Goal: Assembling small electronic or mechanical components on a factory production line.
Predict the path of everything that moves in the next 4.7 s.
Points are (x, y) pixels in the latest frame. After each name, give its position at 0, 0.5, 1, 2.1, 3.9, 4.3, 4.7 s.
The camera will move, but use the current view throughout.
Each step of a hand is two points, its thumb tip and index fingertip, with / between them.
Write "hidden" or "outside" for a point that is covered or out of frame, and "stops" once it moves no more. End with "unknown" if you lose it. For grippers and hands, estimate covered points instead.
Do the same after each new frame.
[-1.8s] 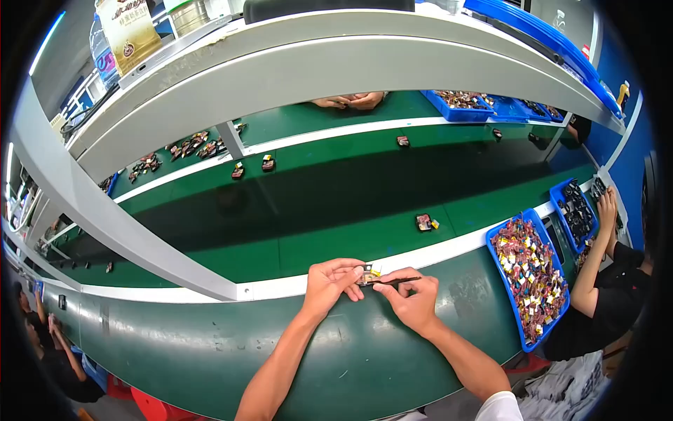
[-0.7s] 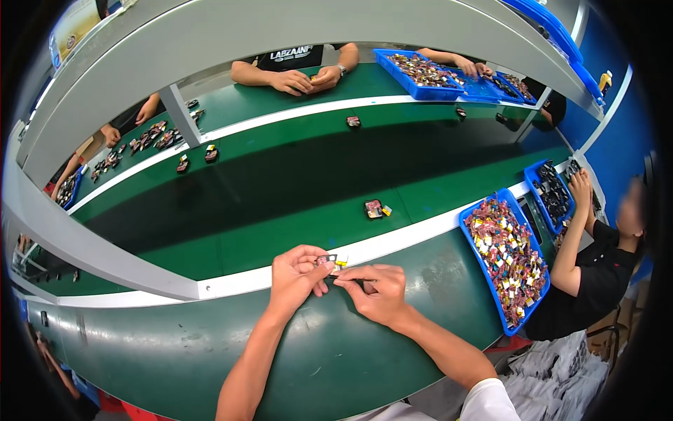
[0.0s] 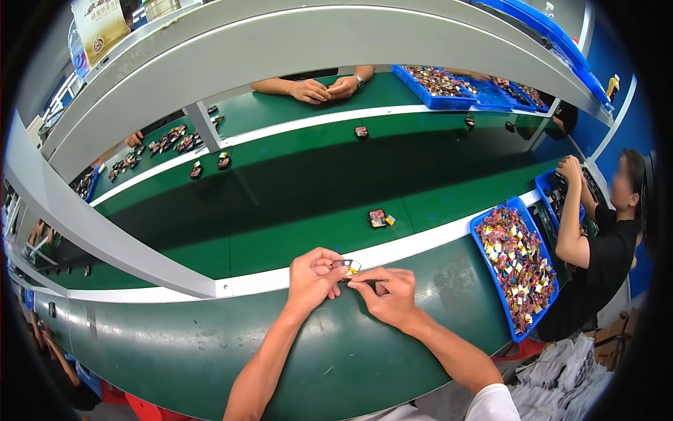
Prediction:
black tweezers: (369, 279) (389, 251) (383, 254) (395, 255) (392, 257) (392, 261) (391, 263)
small black module with wires and yellow battery: (346, 268) (218, 236) stops
small black module with wires and yellow battery: (380, 219) (380, 219) (369, 222) (342, 256) (357, 261) stops
left hand: (345, 268)/(341, 262) (261, 208)/(248, 208) (360, 216)/(354, 213) (336, 250)/(338, 249) (349, 257)/(351, 253) stops
right hand: (354, 281)/(358, 278) (374, 254)/(392, 273) (369, 258)/(385, 274) (379, 257)/(387, 253) (375, 266)/(379, 259) stops

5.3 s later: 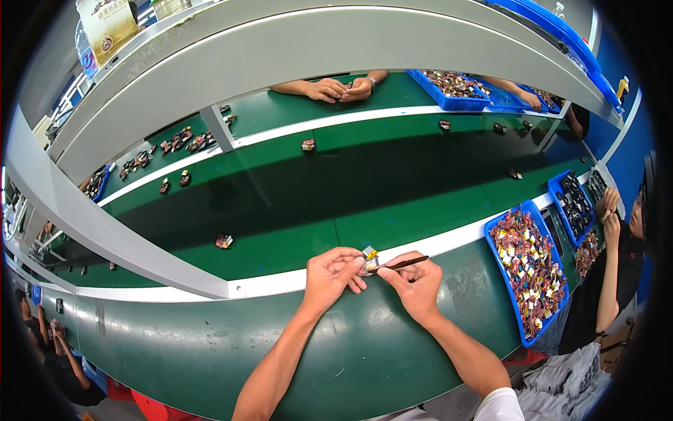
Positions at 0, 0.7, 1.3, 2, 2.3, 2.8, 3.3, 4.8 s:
black tweezers: (403, 264) (399, 271) (393, 279) (390, 280) (394, 276) stops
small black module with wires and yellow battery: (367, 262) (366, 262) (369, 263) (371, 267) (366, 258) (234, 256) stops
left hand: (360, 258)/(363, 255) (359, 258)/(362, 255) (367, 266)/(364, 256) (367, 265)/(361, 260) (356, 255)/(351, 252) (349, 264)/(346, 250) (373, 280)/(373, 276) (383, 281)/(383, 270)
right hand: (382, 268)/(389, 264) (380, 273)/(386, 269) (377, 278)/(381, 278) (378, 280)/(380, 279) (380, 275)/(384, 274) (384, 268)/(389, 262) (382, 274)/(390, 269) (392, 277)/(395, 268)

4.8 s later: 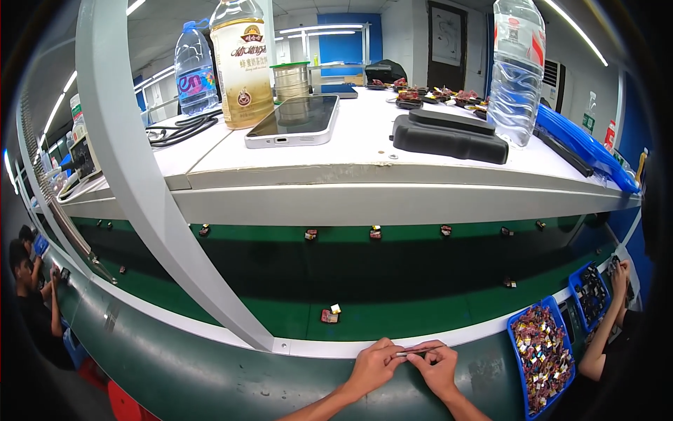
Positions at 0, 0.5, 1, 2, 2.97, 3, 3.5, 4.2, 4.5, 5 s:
left hand: (402, 357)/(404, 348) (403, 358)/(406, 349) (404, 359)/(406, 350) (397, 358)/(399, 350) (396, 357)/(393, 352) stops

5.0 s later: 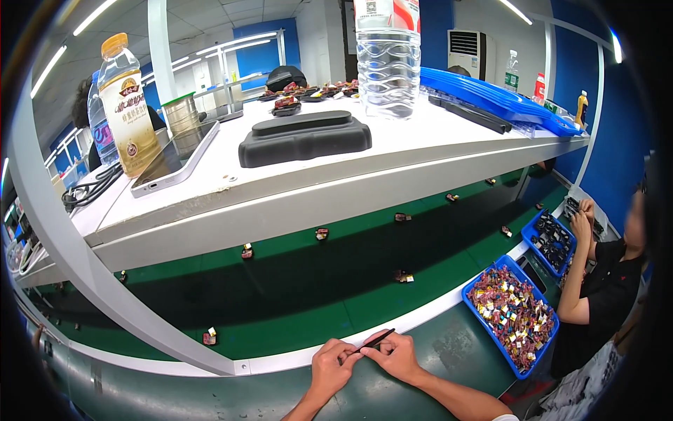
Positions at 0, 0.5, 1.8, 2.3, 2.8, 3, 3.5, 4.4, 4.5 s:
small black module with wires and yellow battery: (404, 277) (404, 277) (404, 277) (404, 277) (404, 277) (377, 294) (368, 329) (336, 344) (338, 344)
left hand: (360, 353)/(355, 349) (358, 353)/(355, 347) (359, 351)/(355, 344) (348, 346)/(349, 339) (329, 307)/(332, 306) (351, 278)/(348, 278) (322, 312)/(320, 315) (349, 342)/(347, 338) (348, 342)/(348, 339)

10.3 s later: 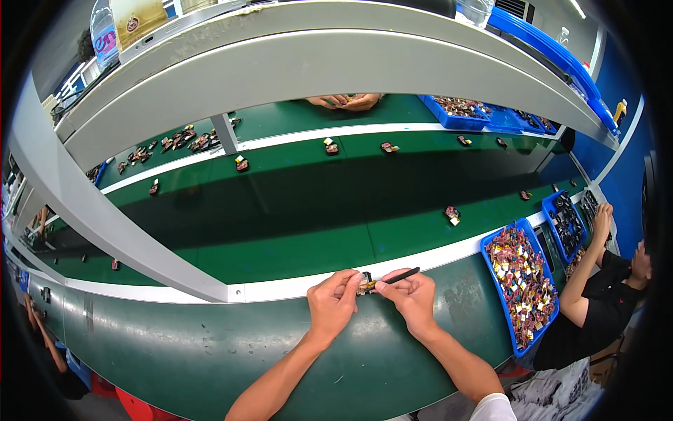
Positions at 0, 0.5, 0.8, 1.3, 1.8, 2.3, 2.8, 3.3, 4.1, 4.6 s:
black tweezers: (394, 279) (396, 278) (401, 281) (400, 282) (399, 282) (393, 285) (386, 294) (383, 293) (385, 280) (414, 266)
small black module with wires and yellow battery: (365, 283) (366, 282) (367, 281) (367, 279) (367, 278) (365, 279) (365, 280) (363, 278) (348, 254) (294, 222)
left hand: (359, 275)/(359, 274) (358, 275)/(363, 272) (357, 275)/(363, 270) (357, 275)/(363, 268) (356, 274)/(363, 268) (356, 274)/(363, 269) (365, 278)/(365, 270) (359, 273)/(363, 270) (339, 245)/(341, 246) (344, 209)/(342, 206)
right hand: (380, 283)/(383, 280) (381, 285)/(385, 279) (382, 284)/(387, 279) (381, 285)/(386, 280) (381, 284)/(386, 279) (378, 289)/(382, 284) (375, 293)/(375, 294) (373, 292)/(375, 293) (376, 277)/(378, 274) (407, 267)/(423, 287)

